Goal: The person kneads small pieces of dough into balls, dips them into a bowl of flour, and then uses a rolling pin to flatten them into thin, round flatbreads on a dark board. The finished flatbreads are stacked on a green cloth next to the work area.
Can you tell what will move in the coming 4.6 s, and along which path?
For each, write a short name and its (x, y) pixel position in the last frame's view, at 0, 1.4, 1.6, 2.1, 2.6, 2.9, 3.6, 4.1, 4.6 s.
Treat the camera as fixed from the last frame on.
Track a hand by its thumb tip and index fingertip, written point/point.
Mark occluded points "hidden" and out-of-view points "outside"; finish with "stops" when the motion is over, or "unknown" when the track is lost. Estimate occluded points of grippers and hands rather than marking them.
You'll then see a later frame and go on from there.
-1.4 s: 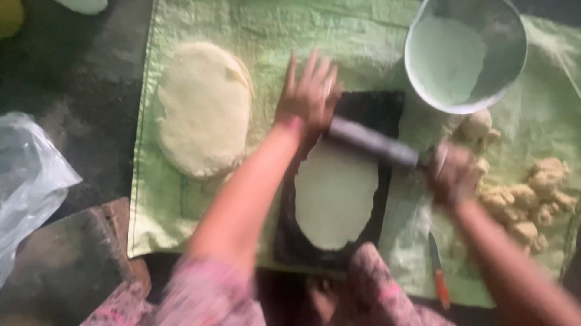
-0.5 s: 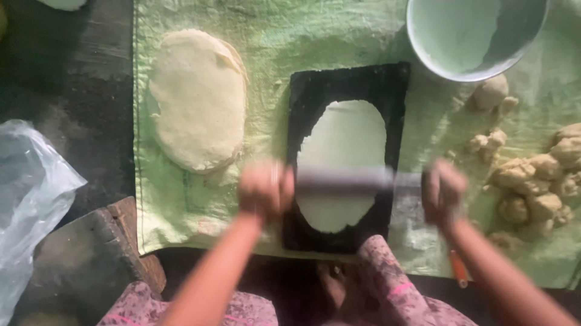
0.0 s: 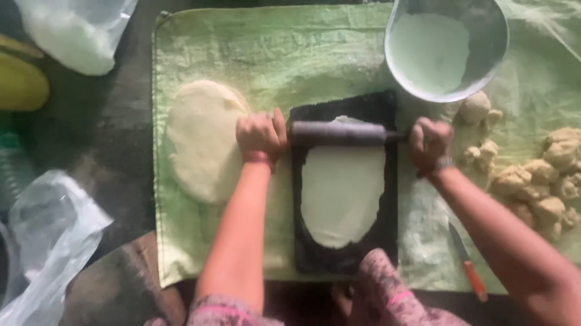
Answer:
dark rolling pin: (338, 134) (370, 289) (350, 279) (339, 168) (349, 221) (366, 124) (340, 123) (360, 121) (341, 180)
thin oval flatbread: (342, 184) (343, 160) (342, 196) (343, 170) stops
left hand: (279, 118)/(275, 130) (315, 264)/(306, 268) (301, 255)/(292, 271) (279, 168)/(270, 152) (306, 214)/(299, 184) (317, 85)/(306, 66) (289, 107)/(277, 121) (310, 93)/(300, 100) (283, 167)/(275, 174)
right hand: (415, 130)/(418, 137) (346, 198)/(336, 171) (351, 252)/(340, 219) (383, 123)/(380, 99) (401, 238)/(409, 207) (439, 121)/(444, 122) (421, 126)/(421, 134) (445, 137)/(444, 141) (421, 178)/(421, 182)

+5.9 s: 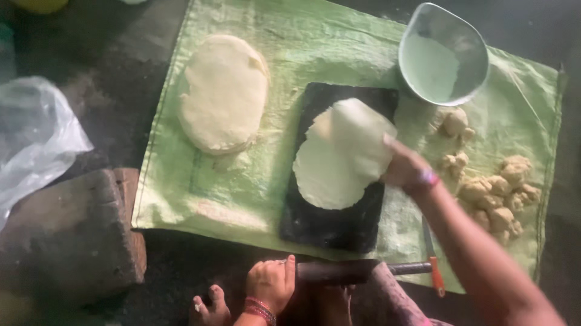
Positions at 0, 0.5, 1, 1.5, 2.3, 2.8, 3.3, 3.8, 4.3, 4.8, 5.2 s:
dark rolling pin: (338, 272) (352, 269) (345, 242) (344, 253) stops
thin oval flatbread: (342, 152) (228, 31) (237, 81) (242, 90) stops
small piece of dough: hidden hidden hidden hidden (544, 179) (442, 167) (346, 181) (354, 178) (368, 170) stops
left hand: (292, 259)/(286, 277) (306, 251)/(299, 267) (299, 234)/(295, 253) (295, 238)/(287, 248) (182, 173)/(229, 165) (397, 184)/(397, 199) (331, 152)/(340, 173) (330, 156)/(346, 173) (343, 145)/(360, 165) (345, 146)/(355, 163) (341, 146)/(360, 167)
right hand: (386, 137)/(369, 133) (267, 85)/(256, 75) (268, 131)/(238, 113) (378, 141)/(380, 121) (559, 167)/(551, 165) (471, 144)/(456, 158) (359, 181)/(349, 182) (361, 163)/(356, 180) (379, 156)/(375, 176) (386, 151)/(376, 168) (384, 156)/(378, 173)

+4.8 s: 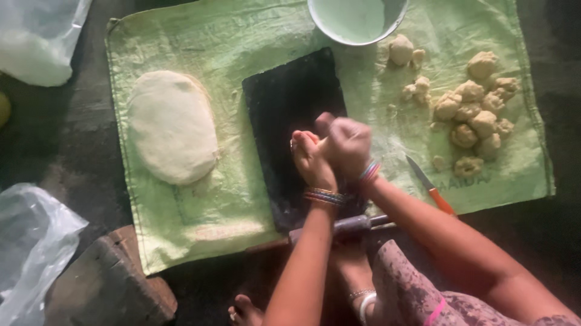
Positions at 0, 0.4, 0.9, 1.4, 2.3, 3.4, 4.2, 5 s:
dark rolling pin: (330, 230) (330, 230) (330, 230) (330, 230) (330, 230) (330, 230) (330, 230) (323, 136)
small piece of dough: (325, 145) (326, 144) (323, 145) (318, 146) (324, 151) (344, 1) (312, 95) (299, 119)
left hand: (293, 132)/(313, 143) (291, 134)/(319, 144) (291, 131)/(317, 147) (276, 127)/(308, 145) (286, 123)/(315, 145) (303, 136)/(296, 125) (301, 174)/(291, 160) (277, 132)/(263, 112)
right hand: (327, 120)/(328, 140) (327, 126)/(331, 143) (323, 130)/(328, 147) (332, 123)/(330, 140) (321, 146)/(328, 146) (351, 21)/(347, 4) (319, 94)/(321, 83) (384, 129)/(385, 124)

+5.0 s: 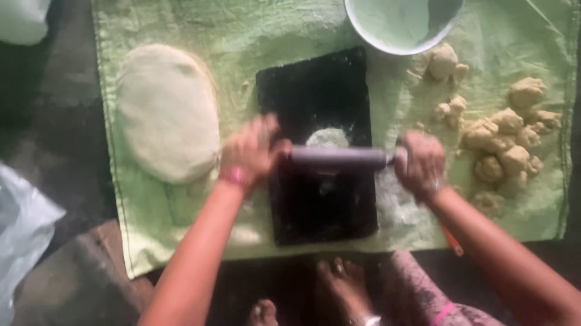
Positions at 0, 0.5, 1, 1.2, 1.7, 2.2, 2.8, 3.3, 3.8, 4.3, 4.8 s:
dark rolling pin: (338, 158) (331, 181) (320, 183) (327, 119) (313, 126) (321, 131) (315, 127) (311, 218) (330, 280) (335, 265) (338, 261)
small piece of dough: (328, 149) (328, 149) (328, 149) (328, 149) (328, 149) (328, 149) (328, 149) (328, 149) (320, 131) (387, 8) (327, 135)
left hand: (288, 145)/(275, 119) (279, 147)/(279, 122) (269, 148)/(263, 119) (275, 71)/(268, 42) (255, 95)/(247, 72) (270, 102)/(262, 81) (257, 120)/(253, 130) (266, 217)/(262, 229) (329, 262)/(308, 271) (324, 243)/(308, 251) (328, 238)/(308, 243)
right hand: (400, 151)/(402, 144) (389, 185)/(391, 167) (397, 189)/(398, 170) (406, 132)/(406, 125) (393, 158)/(396, 153) (403, 145)/(405, 143) (391, 129)/(396, 129) (357, 173)/(355, 146) (332, 101)/(334, 95) (389, 36)/(390, 33) (344, 170)/(338, 172)

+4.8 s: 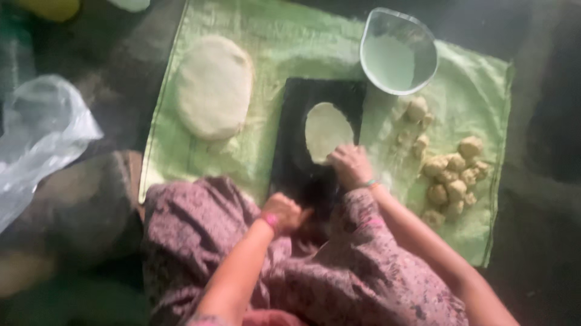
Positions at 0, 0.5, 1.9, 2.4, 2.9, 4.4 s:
dark rolling pin: (314, 230) (306, 225) (328, 161) (342, 118) (337, 126) (325, 146)
small piece of dough: (329, 133) (321, 165) stops
left hand: (310, 213)/(290, 218) (291, 203)/(269, 214) (294, 133)/(286, 138) (308, 90)/(297, 97) (300, 92)/(288, 100) (285, 118)/(277, 130)
right hand: (338, 156)/(333, 156) (357, 167)/(357, 163) (384, 178)/(384, 185) (395, 145)/(394, 152) (392, 151)/(392, 157) (384, 157)/(384, 163)

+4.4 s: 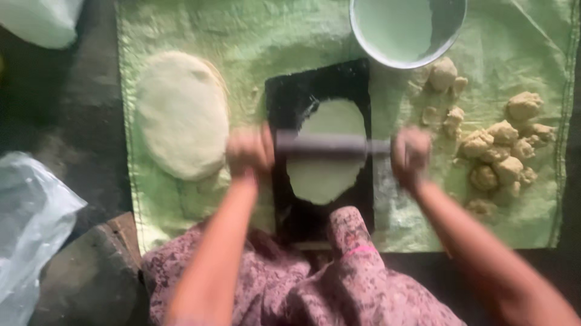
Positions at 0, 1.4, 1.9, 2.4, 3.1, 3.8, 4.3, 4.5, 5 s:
dark rolling pin: (321, 146) hidden (304, 255) (315, 235) (335, 213) (340, 217) (323, 203) (321, 194) (325, 189)
small piece of dough: (327, 151) (291, 90) (337, 101) (326, 161) stops
left hand: (265, 128)/(260, 143) (302, 247)/(289, 255) (301, 241)/(285, 252) (285, 225)/(279, 234) (288, 213)/(276, 190) (284, 200)/(271, 176) (293, 217)/(277, 194) (278, 212)/(274, 191) (279, 173)/(271, 164)
right hand: (396, 140)/(397, 147) (292, 123)/(291, 121) (366, 125)/(358, 118) (353, 220)/(349, 201) (385, 189)/(380, 162) (387, 203)/(391, 177) (384, 200)/(377, 178) (379, 193)/(375, 171) (404, 171)/(402, 176)

